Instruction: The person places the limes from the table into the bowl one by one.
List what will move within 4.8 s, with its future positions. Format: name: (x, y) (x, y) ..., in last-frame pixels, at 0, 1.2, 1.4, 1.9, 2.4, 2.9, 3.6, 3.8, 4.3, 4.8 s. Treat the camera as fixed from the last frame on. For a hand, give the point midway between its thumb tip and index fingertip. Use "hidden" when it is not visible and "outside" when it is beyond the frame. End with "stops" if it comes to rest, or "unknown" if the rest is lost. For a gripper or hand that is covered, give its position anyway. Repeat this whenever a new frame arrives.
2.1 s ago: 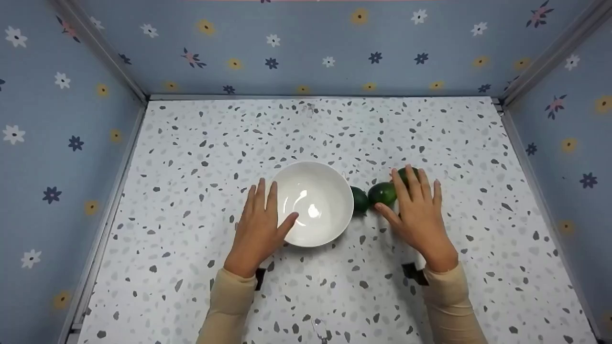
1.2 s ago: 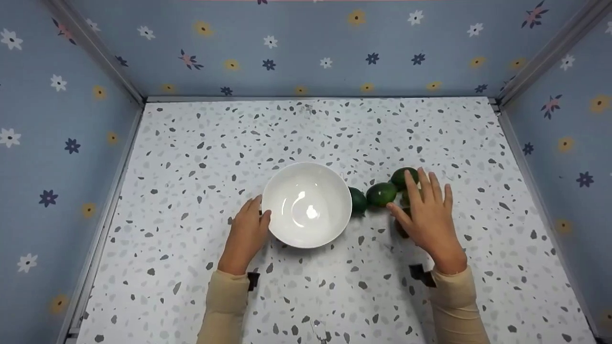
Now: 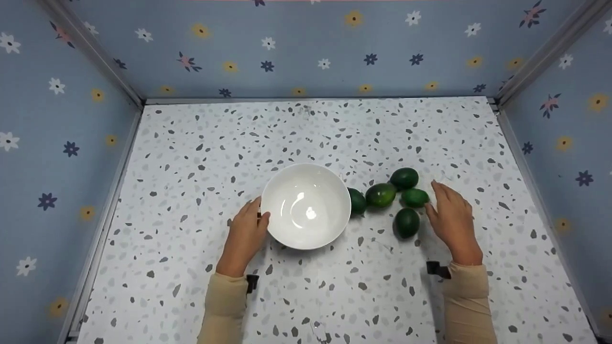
small bright green lime: (414, 198) (415, 199) (415, 198) (421, 197) (420, 192) (407, 187) (369, 194) (359, 195) (341, 200) (334, 203)
right hand: (422, 189) (414, 195) (414, 195) (418, 195) (416, 192) (404, 188) (368, 192) (357, 193) (341, 198) (333, 200)

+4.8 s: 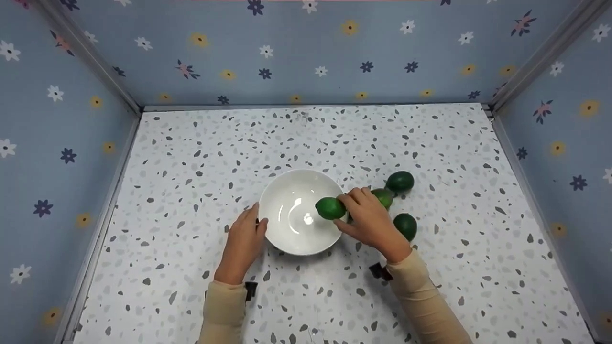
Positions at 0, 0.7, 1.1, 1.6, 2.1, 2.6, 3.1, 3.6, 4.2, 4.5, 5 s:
small bright green lime: (331, 208) (333, 213) (291, 223) stops
right hand: (330, 205) (328, 208) (329, 205) (337, 202) (348, 201) (351, 203) (350, 205) (350, 204) (351, 204) (353, 202) (358, 198)

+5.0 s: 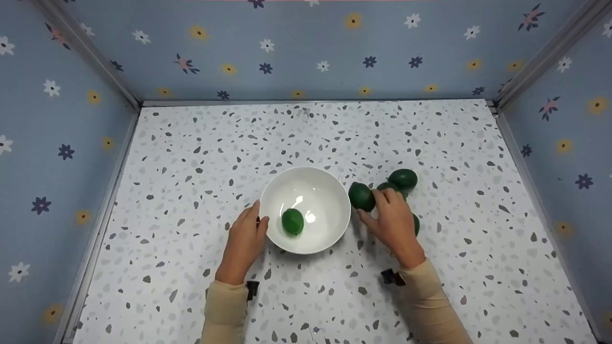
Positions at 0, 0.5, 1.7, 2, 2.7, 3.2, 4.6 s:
dark green lime: (361, 197) (368, 192) (352, 196) (344, 199) (334, 210) (316, 217) (316, 217)
right hand: (360, 196) (366, 192) (350, 195) (342, 198) (333, 209) (335, 208) (341, 203)

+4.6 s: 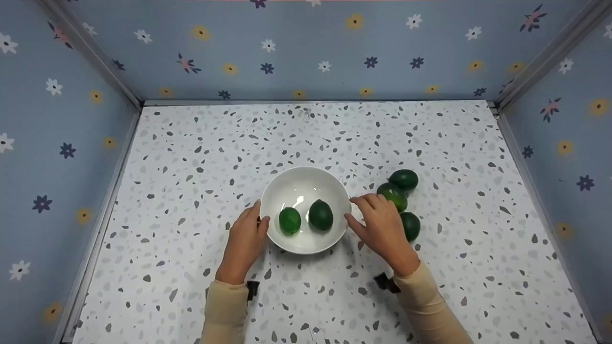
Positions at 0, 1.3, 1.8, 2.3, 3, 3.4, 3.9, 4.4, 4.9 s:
large yellow-green lime: (392, 197) (392, 197) (391, 196) (392, 196) (392, 196) (390, 193) (384, 190) (372, 187) (357, 186)
right hand: (342, 203) (393, 192) (393, 196) (391, 197) (390, 197) (390, 196) (384, 192) (372, 189) (359, 187)

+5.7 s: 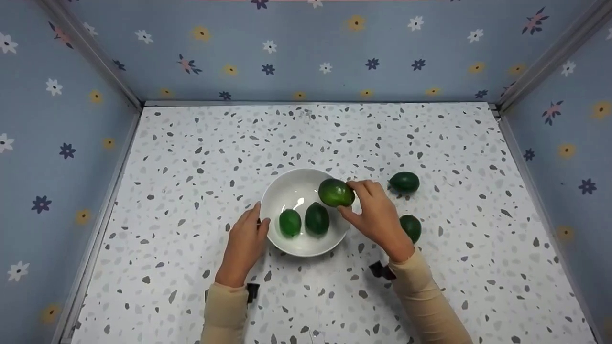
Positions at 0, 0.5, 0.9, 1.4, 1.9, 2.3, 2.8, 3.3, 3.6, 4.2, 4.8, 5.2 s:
large yellow-green lime: (337, 193) (324, 194) (318, 197) stops
right hand: (337, 191) (333, 193) (334, 194) (338, 194) (348, 193) (364, 189) (393, 182) (404, 179) stops

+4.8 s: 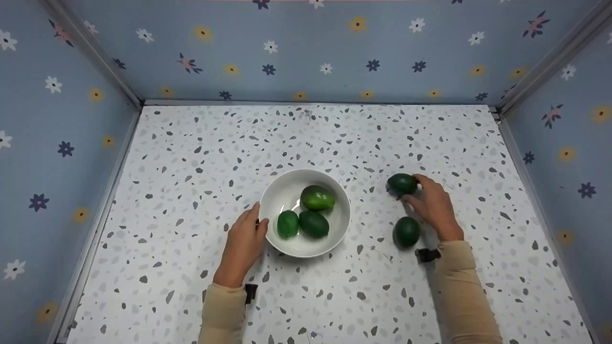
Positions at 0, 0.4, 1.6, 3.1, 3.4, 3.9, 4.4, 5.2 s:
dark green lime: (403, 184) (401, 183) (379, 184) (342, 207) (339, 207) (322, 204) stops
right hand: (402, 182) (401, 182) (379, 183) (338, 202) (336, 202) (339, 201) (345, 200) (392, 198)

